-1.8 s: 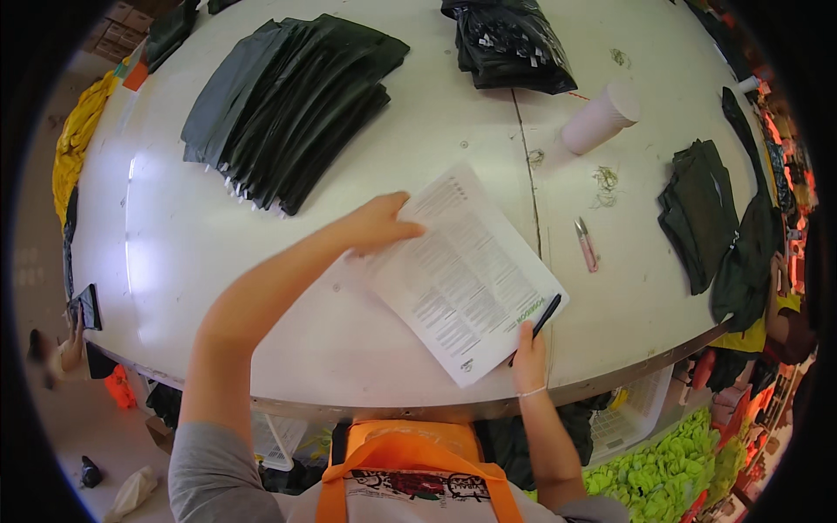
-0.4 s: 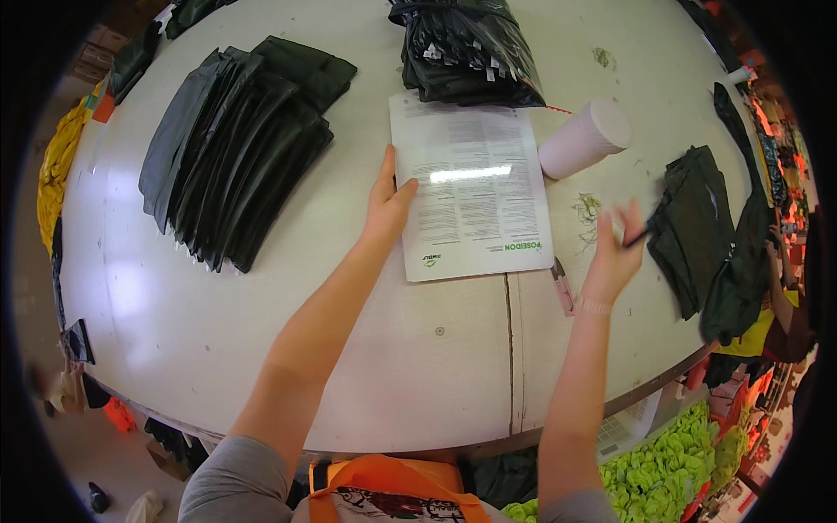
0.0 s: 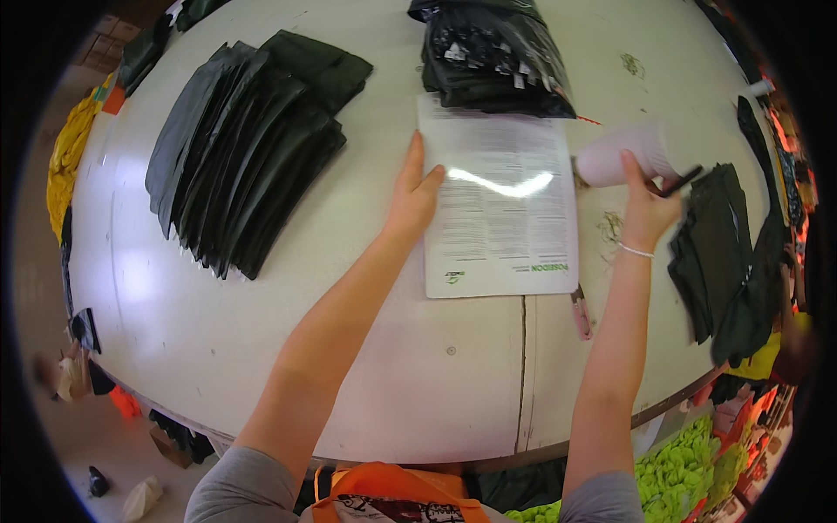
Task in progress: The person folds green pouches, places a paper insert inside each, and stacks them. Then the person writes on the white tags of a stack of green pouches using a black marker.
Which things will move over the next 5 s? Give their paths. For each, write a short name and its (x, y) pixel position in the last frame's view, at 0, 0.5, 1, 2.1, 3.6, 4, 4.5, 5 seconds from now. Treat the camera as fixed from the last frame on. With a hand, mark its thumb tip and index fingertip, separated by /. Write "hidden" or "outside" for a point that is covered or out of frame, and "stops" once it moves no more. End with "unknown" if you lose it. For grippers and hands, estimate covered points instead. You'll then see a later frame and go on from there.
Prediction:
stack of printed paper sheets: (501, 199) (535, 199) (519, 206) (499, 205) stops
black marker: (677, 182) (718, 181) (613, 159) hidden (368, 31) (305, 13) (208, 177) (180, 318)
pale pink tumbler: (625, 154) (653, 146) (565, 132) outside (570, 11) stops
stack of green pouches: (251, 150) (251, 150) (251, 150) (251, 150) (233, 156) (260, 147) (268, 162) (230, 338)
left hand: (439, 167)/(419, 137) (487, 162)/(454, 129) (484, 281)/(498, 228) (342, 280)/(330, 253) (166, 206)/(211, 213) (179, 190)/(207, 195) (215, 225)/(227, 233) (304, 369)/(360, 372)
right hand: (624, 152)/(656, 147) (659, 145)/(684, 138) (543, 153)/(579, 130) outside (340, 22)/(342, 16) (264, 37)/(325, 23) (324, 50)/(330, 49) (188, 337)/(183, 310)

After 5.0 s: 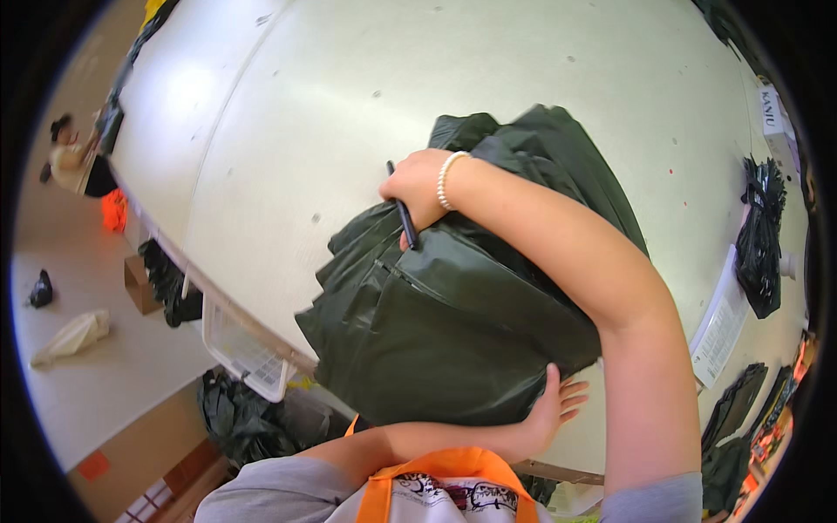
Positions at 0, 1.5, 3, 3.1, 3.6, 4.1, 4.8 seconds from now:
black marker: (403, 209) outside (511, 406) (510, 404) (507, 400) (511, 411) (644, 422)
black marker cap: hidden (450, 425) (666, 354) stops
green zippered pouch: hidden (413, 506) (377, 379) (378, 378) (379, 376) (379, 376) (603, 376)
green zippered pouch: hidden hidden (462, 321) (462, 321) (462, 321) (462, 321) (434, 359)
left hand: (553, 362)/(582, 380) outside/(405, 515) (453, 393)/(468, 364) (454, 389)/(467, 366) (457, 385)/(467, 365) (456, 382)/(465, 360) (519, 378)/(540, 344)
right hand: (413, 247)/(404, 198) outside (489, 382)/(496, 376) (486, 378)/(492, 378) (486, 371)/(490, 376) (488, 384)/(495, 383) (647, 417)/(654, 411)

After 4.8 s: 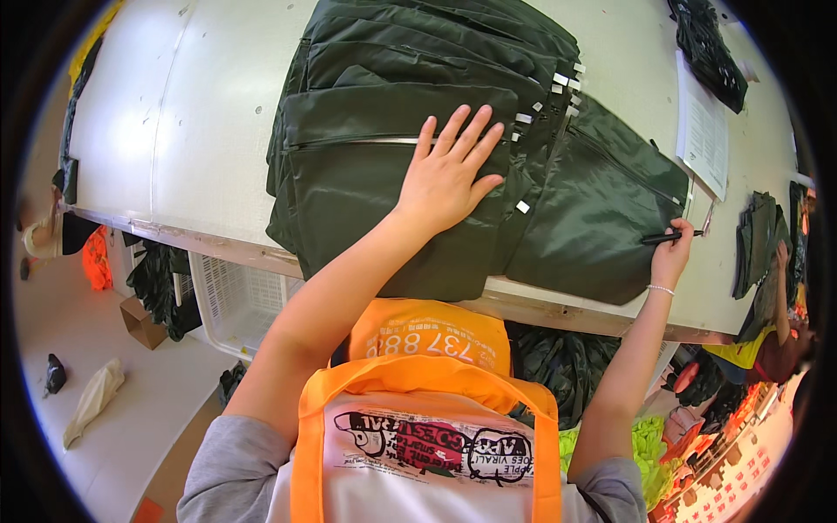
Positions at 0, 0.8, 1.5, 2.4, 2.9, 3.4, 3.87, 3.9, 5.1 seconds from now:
black marker: (667, 237) (521, 201) (542, 206) (523, 207) (465, 243) (649, 241) (605, 232) (591, 224) (520, 206)
green zippered pouch: (395, 190) (360, 236) (369, 224) (368, 223) (372, 222) (591, 211) (595, 217) stops
green zippered pouch: hidden (368, 125) (368, 125) (368, 125) (368, 125) (419, 193) (353, 226) stops
left hand: (494, 179)/(495, 126) (453, 207)/(457, 172) (468, 206)/(477, 174) (466, 200)/(472, 175) (444, 183)/(448, 159) (464, 191)/(473, 143) (395, 218)/(400, 183) (403, 213)/(409, 179) (438, 196)/(451, 171)
right hand: (667, 232)/(672, 221) (482, 177)/(489, 176) (504, 178)/(509, 182) (490, 177)/(495, 183) (450, 226)/(467, 210) (654, 230)/(658, 226) (582, 190)/(578, 176) (568, 187)/(562, 175) (481, 181)/(486, 178)

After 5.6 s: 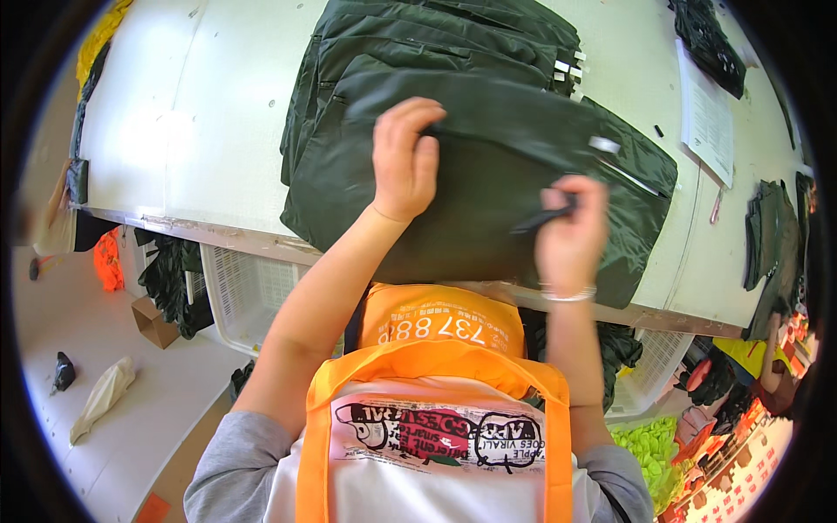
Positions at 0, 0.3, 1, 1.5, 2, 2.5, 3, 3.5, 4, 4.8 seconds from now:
black marker: (547, 217) (683, 216) (549, 187) (510, 174) (514, 177) (508, 176) (515, 191) (531, 251) (683, 197) (666, 224)
green zippered pouch: (484, 177) (614, 209) (615, 203) (615, 203) (615, 203) (615, 203) (615, 203) (615, 203) hidden hidden
green zippered pouch: (347, 177) (390, 184) (374, 198) (363, 204) (363, 204) (364, 204) (365, 205) (483, 173) (615, 203) (606, 202)
green zippered pouch: hidden hidden (414, 94) (414, 94) (414, 94) (414, 94) (414, 94) (414, 94) (383, 168) (385, 181)
left hand: (438, 144)/(446, 125) (473, 195)/(487, 153) (444, 185)/(472, 152) (440, 181)/(457, 151) (439, 182)/(457, 152) unknown
right hand: (560, 202)/(563, 188) (676, 203)/(682, 199) (520, 164)/(518, 156) (475, 154)/(482, 154) (476, 155)/(483, 156) (473, 155)/(479, 156) (485, 169)/(485, 159) (543, 233)/(551, 215) (670, 198)/(682, 193) (661, 206)/(673, 203)

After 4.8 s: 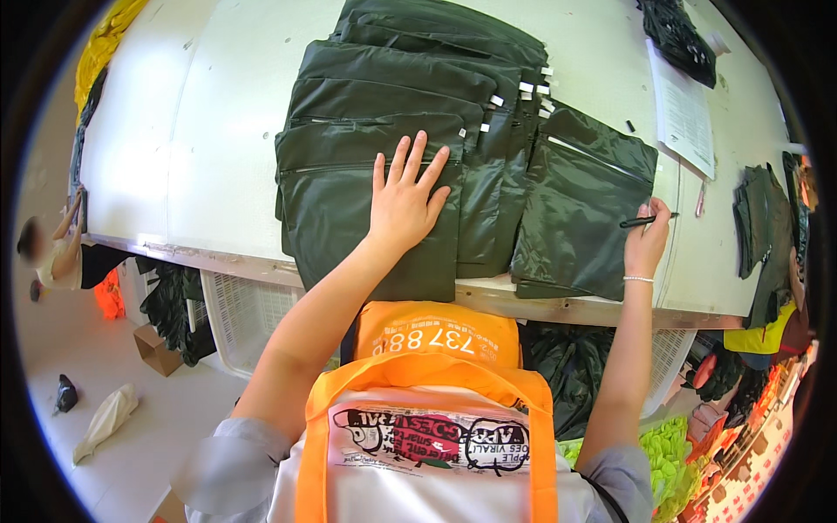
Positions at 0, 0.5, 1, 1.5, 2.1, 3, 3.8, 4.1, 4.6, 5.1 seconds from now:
black marker: (646, 220) (476, 195) (489, 187) (481, 188) (445, 228) (579, 190) (479, 189) (481, 190) (422, 221) (668, 211)
green zippered pouch: (370, 207) (352, 232) (352, 233) (351, 234) (349, 228) (580, 200) (580, 200) (580, 200) (580, 200) hidden
green zippered pouch: hidden (378, 140) (378, 140) (378, 140) (378, 140) (347, 232) (351, 230) (350, 229) (351, 224) (591, 206)
green zippered pouch: hidden hidden hidden hidden hidden (372, 125) (372, 125) (372, 125) (372, 125) (367, 187)
left hand: (442, 191)/(441, 150) (430, 193)/(435, 164) (429, 194)/(437, 170) (427, 194)/(435, 172) (406, 187)/(407, 171) (427, 206)/(427, 171) (429, 197)/(428, 176) (425, 197)/(428, 176) (398, 171)/(399, 148) (442, 165)/(445, 127)
right hand: (639, 203)/(651, 199) (475, 165)/(468, 150) (453, 169)/(461, 170) (447, 169)/(457, 172) (432, 205)/(439, 191) (557, 164)/(556, 150) (446, 174)/(455, 177) (445, 178)/(454, 181) (413, 213)/(412, 196) (658, 199)/(666, 188)

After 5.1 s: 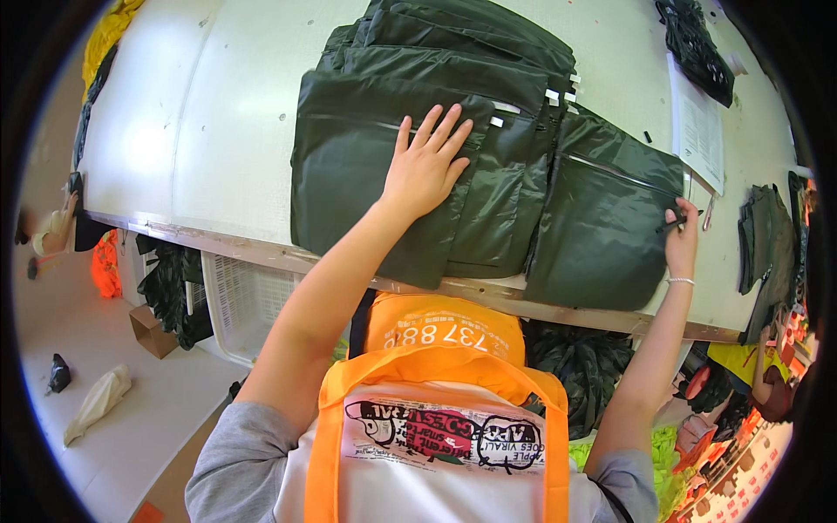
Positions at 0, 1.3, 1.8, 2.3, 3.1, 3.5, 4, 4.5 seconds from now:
black marker: (677, 222) (511, 177) (464, 223) (670, 221) (541, 179) (527, 182) (522, 181) (474, 223)
green zippered pouch: (386, 177) (374, 210) (373, 212) (560, 185) (606, 205) stops
green zippered pouch: hidden (439, 110) (439, 110) (387, 152) (384, 207) stops
left hand: (464, 160)/(470, 122) (457, 179)/(463, 155) (438, 167)/(440, 142) (465, 116)/(464, 79) (473, 183)/(476, 152) (471, 179)/(477, 155) (470, 178)/(476, 154) (446, 156)/(449, 142)
right hand: (669, 210)/(677, 200) (479, 160)/(485, 160) (453, 207)/(464, 182) (655, 199)/(672, 192) (506, 162)/(510, 156) (497, 158)/(503, 163) (491, 161)/(497, 163) (471, 206)/(480, 188)

